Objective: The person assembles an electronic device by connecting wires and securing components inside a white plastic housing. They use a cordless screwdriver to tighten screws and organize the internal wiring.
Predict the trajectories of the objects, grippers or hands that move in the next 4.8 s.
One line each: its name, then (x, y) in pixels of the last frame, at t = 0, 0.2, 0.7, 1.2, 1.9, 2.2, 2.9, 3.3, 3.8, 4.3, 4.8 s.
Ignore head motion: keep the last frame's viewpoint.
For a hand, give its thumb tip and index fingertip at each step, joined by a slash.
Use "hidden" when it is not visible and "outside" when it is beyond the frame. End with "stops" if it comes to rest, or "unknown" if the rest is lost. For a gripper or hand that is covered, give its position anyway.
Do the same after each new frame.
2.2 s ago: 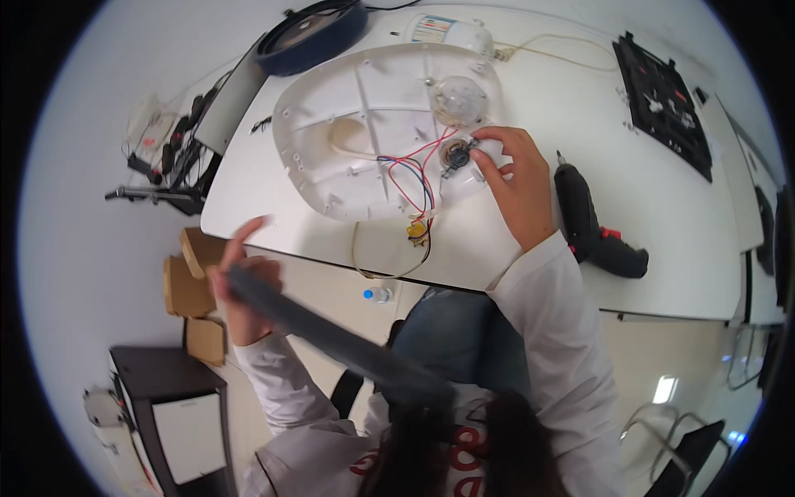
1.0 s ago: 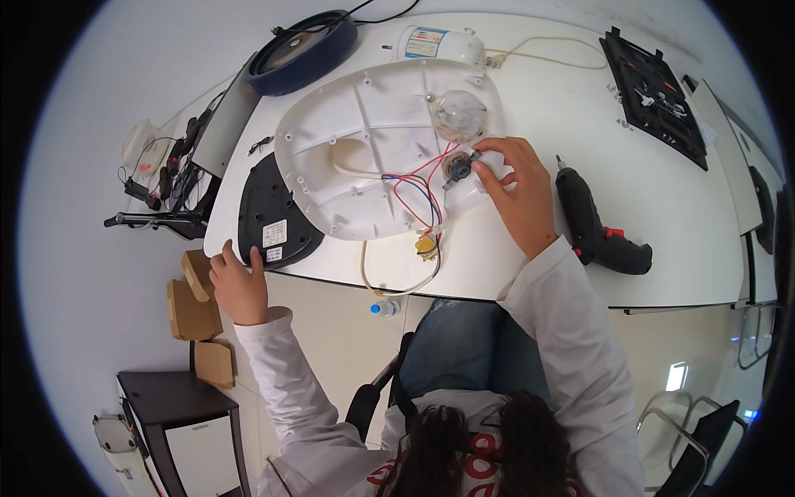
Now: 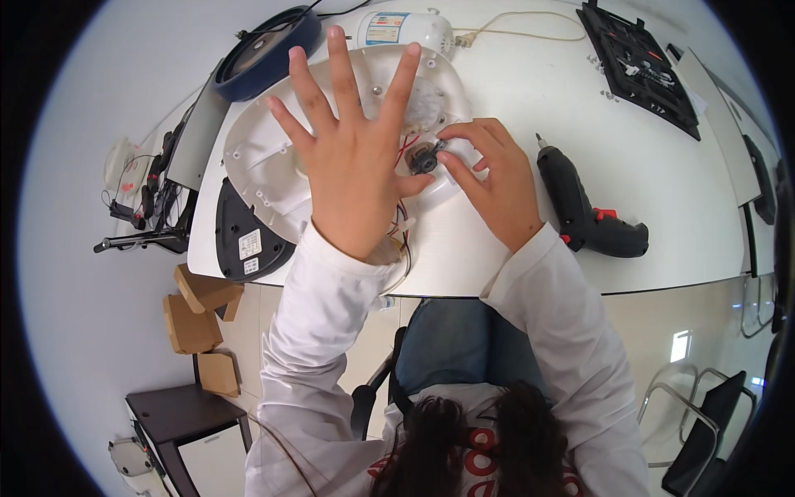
black and red cordless screwdriver: (576, 211) (576, 211) (576, 211) (576, 211) (576, 211) (576, 211) (578, 209) (584, 203) (588, 195) stops
small metal screw: hidden hidden hidden hidden hidden hidden (511, 164) (511, 164) (511, 164) (497, 160) (494, 168)
left hand: (412, 173)/(421, 50) (411, 176)/(424, 54) (418, 172)/(435, 61) (417, 149)/(441, 66) (410, 155)/(441, 65) (406, 155)/(441, 64) unknown
right hand: (443, 157)/(444, 140) (443, 154)/(445, 138) (444, 155)/(447, 140) (442, 154)/(444, 138) (445, 155)/(447, 138) (466, 179)/(469, 131) (607, 253)/(594, 197) (607, 244)/(604, 195) (516, 172)/(527, 173) (504, 165)/(506, 161) (477, 195)/(471, 183)

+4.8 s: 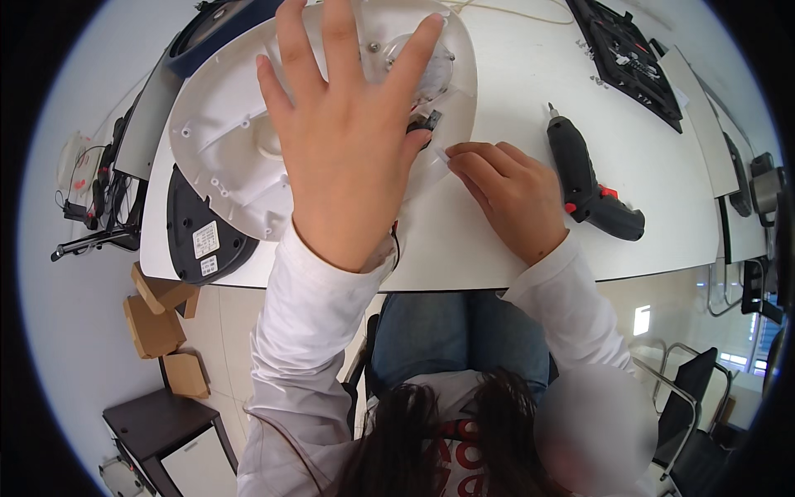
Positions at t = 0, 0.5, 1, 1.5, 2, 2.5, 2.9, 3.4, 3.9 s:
small metal screw: (492, 147) (496, 160) (491, 166) (506, 168) stops
small metal screw: hidden (499, 151) (494, 155) (491, 159) (501, 148) (438, 116) (439, 116) (434, 117) (433, 114)
right hand: (467, 176)/(462, 164) (502, 155)/(497, 153) (501, 173)/(500, 163) (501, 166)/(500, 156) (505, 154)/(507, 144) (447, 123)/(453, 119) (444, 122)/(454, 115) (442, 125)/(450, 120) (439, 119)/(452, 116)

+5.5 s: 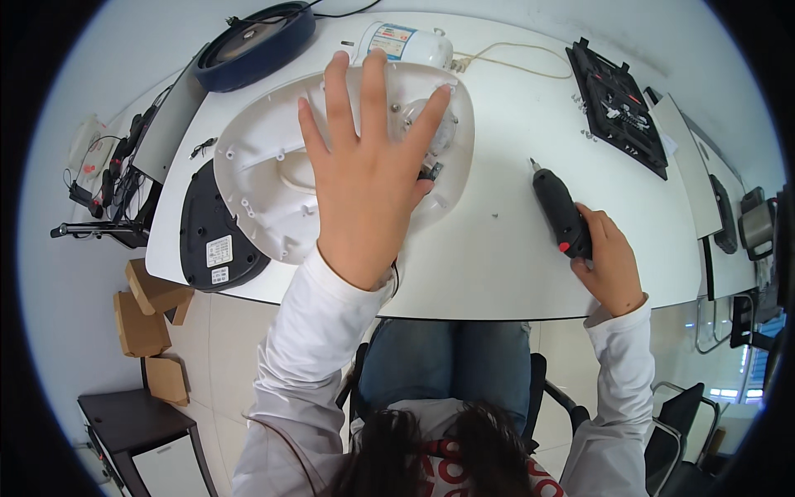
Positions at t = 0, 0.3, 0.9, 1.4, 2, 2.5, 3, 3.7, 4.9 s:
black and red cordless screwdriver: (566, 222) (568, 252) (514, 246) (514, 246) (510, 244) (502, 247) (505, 241) (493, 246) (487, 247)
left hand: (412, 183)/(449, 98) (409, 184)/(447, 98) (409, 184)/(448, 98) (410, 183)/(446, 99) (410, 178)/(447, 96) (409, 180)/(447, 97) (409, 182)/(448, 98) (404, 184)/(443, 99) (394, 184)/(443, 97)
right hand: (586, 258)/(580, 206) (554, 294)/(574, 246) (494, 285)/(509, 253) (493, 285)/(510, 253) (487, 284)/(510, 247) (478, 289)/(512, 242) (486, 292)/(522, 234) (488, 284)/(522, 229) (484, 287)/(530, 254)

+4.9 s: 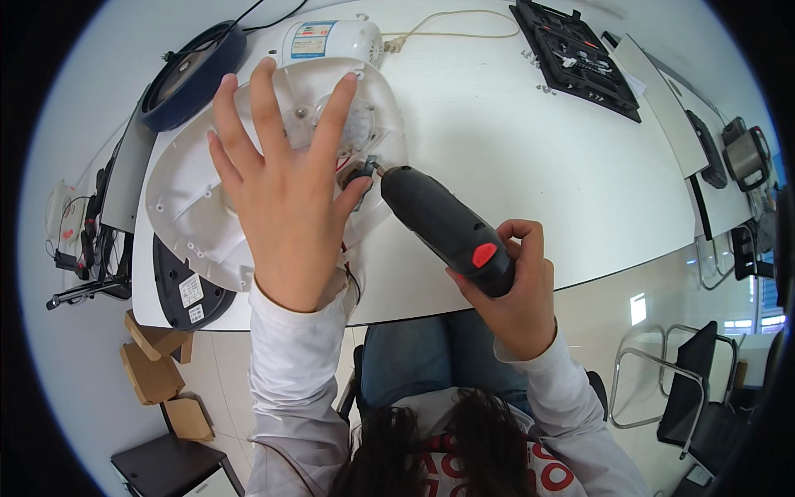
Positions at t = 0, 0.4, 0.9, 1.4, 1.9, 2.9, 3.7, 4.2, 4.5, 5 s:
right hand: (455, 275)/(497, 230) (455, 273)/(497, 226) (453, 269)/(493, 219) (454, 268)/(492, 217) (450, 271)/(489, 216) (458, 271)/(487, 203) (461, 270)/(485, 203) (460, 265)/(485, 197) stops

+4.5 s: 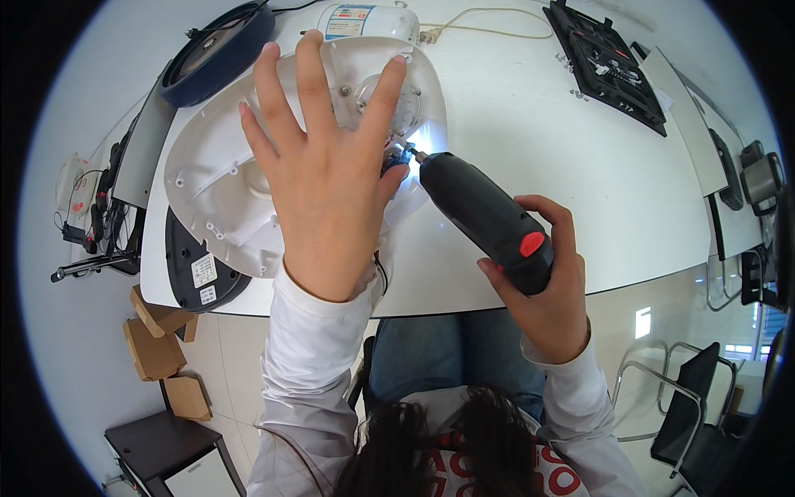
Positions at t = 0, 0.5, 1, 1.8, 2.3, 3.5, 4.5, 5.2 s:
white plastic housing with wires: (306, 155) (306, 156) (305, 154) (301, 168) (312, 193) stops
black and red cordless screwdriver: (492, 222) (492, 221) (493, 220) (593, 173) (592, 181) (591, 202) stops
black smartphone: hidden hidden hidden hidden hidden hidden (466, 323) (465, 340)
left hand: (374, 170)/(405, 72) (376, 173)/(406, 72) (378, 173)/(406, 69) (405, 134)/(424, 57) (509, 301)/(502, 291) (399, 443)/(401, 426) (442, 329)/(433, 306) (445, 314)/(443, 290)
right hand: (487, 264)/(523, 198) (481, 265)/(522, 197) (473, 271)/(510, 224) (585, 206)/(610, 164) (595, 206)/(608, 166) (456, 431)/(442, 429) (499, 335)/(508, 304) (475, 325)/(465, 307)

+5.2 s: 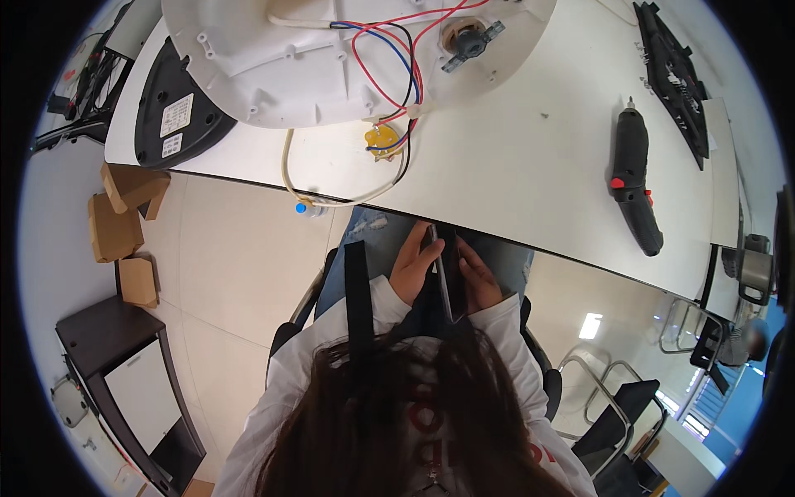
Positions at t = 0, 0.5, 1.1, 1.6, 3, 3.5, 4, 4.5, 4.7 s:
left hand: (437, 238)/(441, 211) (432, 241)/(438, 220) (433, 243)/(437, 226) (421, 243)/(429, 229) (315, 439)/(326, 406) (334, 425)/(346, 391) (360, 371)/(366, 344) (381, 345)/(384, 329) (389, 357)/(393, 341)
right hand: (461, 261)/(454, 239) (465, 259)/(452, 246) (472, 257)/(455, 246) (476, 255)/(460, 245) (366, 412)/(342, 407) (386, 377)/(361, 347) (396, 347)/(385, 338) (401, 379)/(381, 357) (402, 382)/(386, 348)

